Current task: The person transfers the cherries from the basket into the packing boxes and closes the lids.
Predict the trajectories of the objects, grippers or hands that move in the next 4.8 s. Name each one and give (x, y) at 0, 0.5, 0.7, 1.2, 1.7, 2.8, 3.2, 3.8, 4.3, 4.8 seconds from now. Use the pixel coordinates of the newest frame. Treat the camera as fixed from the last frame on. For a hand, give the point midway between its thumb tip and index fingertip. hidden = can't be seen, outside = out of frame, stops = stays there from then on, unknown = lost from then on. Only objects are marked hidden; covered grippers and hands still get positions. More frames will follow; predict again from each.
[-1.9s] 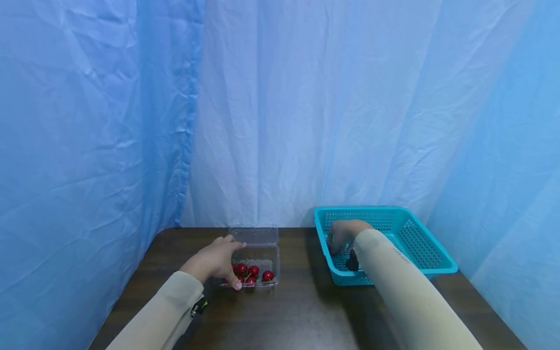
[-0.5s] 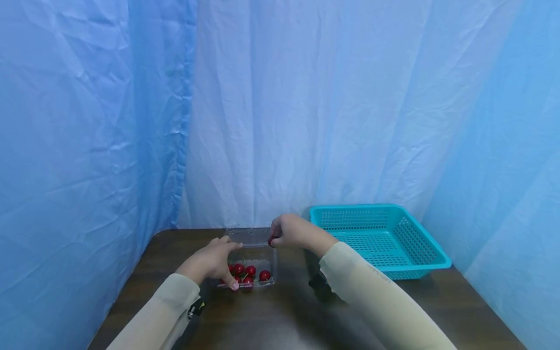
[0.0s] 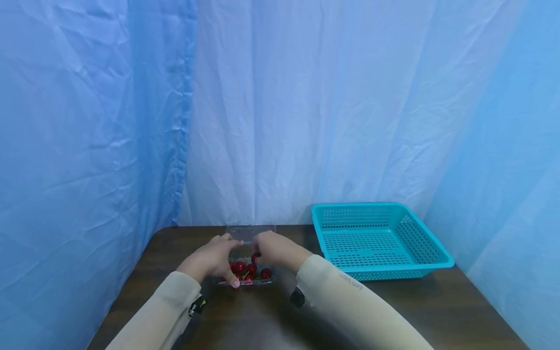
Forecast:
clear plastic clamshell box: (251, 263) (251, 263) (251, 263) (250, 263) (249, 263) (248, 259) (248, 257) (250, 255) stops
left hand: (241, 262) (240, 262) (240, 263) (240, 251) (224, 245) (224, 244) (222, 232) (218, 228) (220, 230) (222, 239)
right hand: (253, 261) (252, 258) (254, 245) (270, 233) (271, 241) (271, 238) (272, 239) (274, 238) stops

